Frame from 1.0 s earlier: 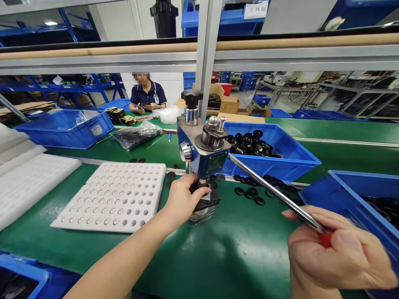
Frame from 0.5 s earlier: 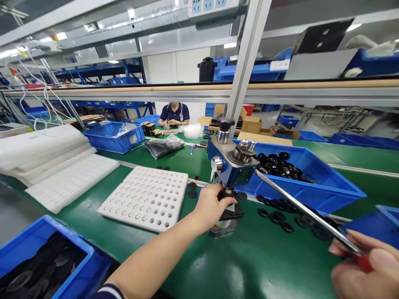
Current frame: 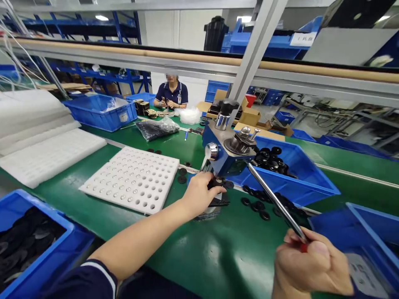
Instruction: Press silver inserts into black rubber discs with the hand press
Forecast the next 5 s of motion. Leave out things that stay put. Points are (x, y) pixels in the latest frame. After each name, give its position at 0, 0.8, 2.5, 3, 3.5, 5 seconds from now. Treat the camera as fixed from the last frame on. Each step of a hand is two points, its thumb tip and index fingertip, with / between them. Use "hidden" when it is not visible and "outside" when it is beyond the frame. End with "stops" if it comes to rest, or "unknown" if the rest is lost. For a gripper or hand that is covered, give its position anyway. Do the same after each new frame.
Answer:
chrome press lever with red knob: (277, 204) (272, 202) hidden (260, 201) hidden (364, 110)
black rubber disc with silver insert: (216, 183) (218, 183) (217, 183) (215, 185) (212, 189) (209, 238)
left hand: (223, 186)/(215, 187) (221, 185)/(216, 187) (221, 186)/(217, 186) (220, 184)/(217, 185) (218, 192)/(212, 191) (209, 234)/(207, 233)
right hand: (312, 242)/(304, 228) (306, 235)/(298, 229) unknown

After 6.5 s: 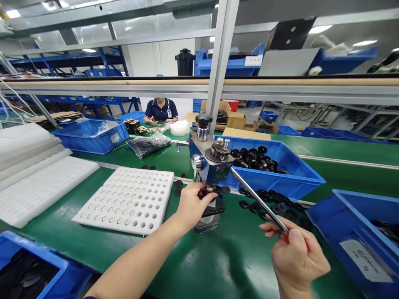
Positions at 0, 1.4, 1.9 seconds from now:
chrome press lever with red knob: (261, 203) (268, 202) (270, 200)
right hand: (291, 231)/(282, 227) (292, 235)/(285, 232) (293, 234)/(286, 233)

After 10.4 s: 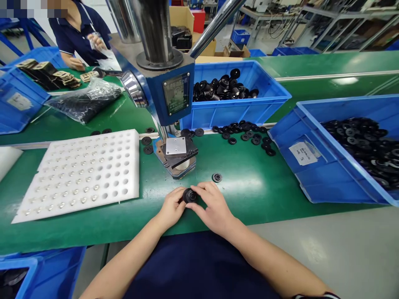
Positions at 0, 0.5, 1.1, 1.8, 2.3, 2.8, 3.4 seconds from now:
black rubber disc with silver insert: (190, 196) (188, 197) (187, 197) (192, 201) (189, 198) (193, 195) (158, 161)
left hand: (187, 198)/(193, 195) (187, 198)/(193, 194) (184, 197)/(193, 195) (188, 203)/(195, 199) (186, 200)/(194, 198) (192, 199)/(189, 196) (162, 158)/(160, 153)
right hand: (189, 201)/(189, 187) (187, 202)/(187, 191) (187, 201)/(186, 191) (190, 206)/(190, 194) (187, 201)/(187, 191) (199, 195)/(195, 188) (223, 177)/(220, 175)

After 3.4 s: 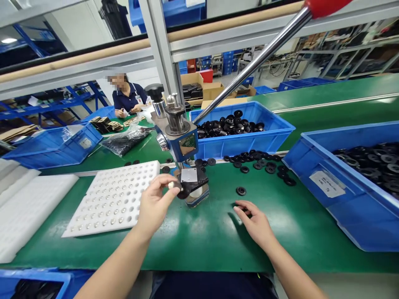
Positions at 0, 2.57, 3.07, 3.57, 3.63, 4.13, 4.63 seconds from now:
chrome press lever with red knob: (262, 56) hidden (254, 157) (248, 160) (249, 160) (251, 157) (244, 161)
black rubber disc with silver insert: (175, 188) (191, 167) stops
left hand: (178, 186)/(177, 182) (191, 169)/(188, 172) (192, 169)/(189, 171) (192, 169)/(189, 172) (192, 169)/(189, 172) stops

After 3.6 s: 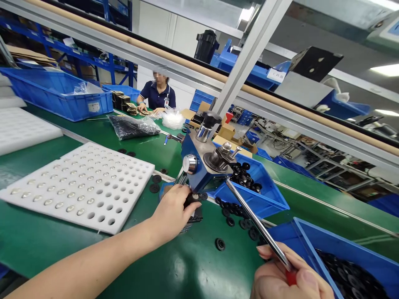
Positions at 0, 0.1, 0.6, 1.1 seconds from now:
chrome press lever with red knob: (259, 226) (259, 226) (262, 224) (249, 221)
right hand: (297, 271)/(286, 266) (295, 272)/(285, 266) (304, 266)/(297, 255) (275, 264)/(268, 252)

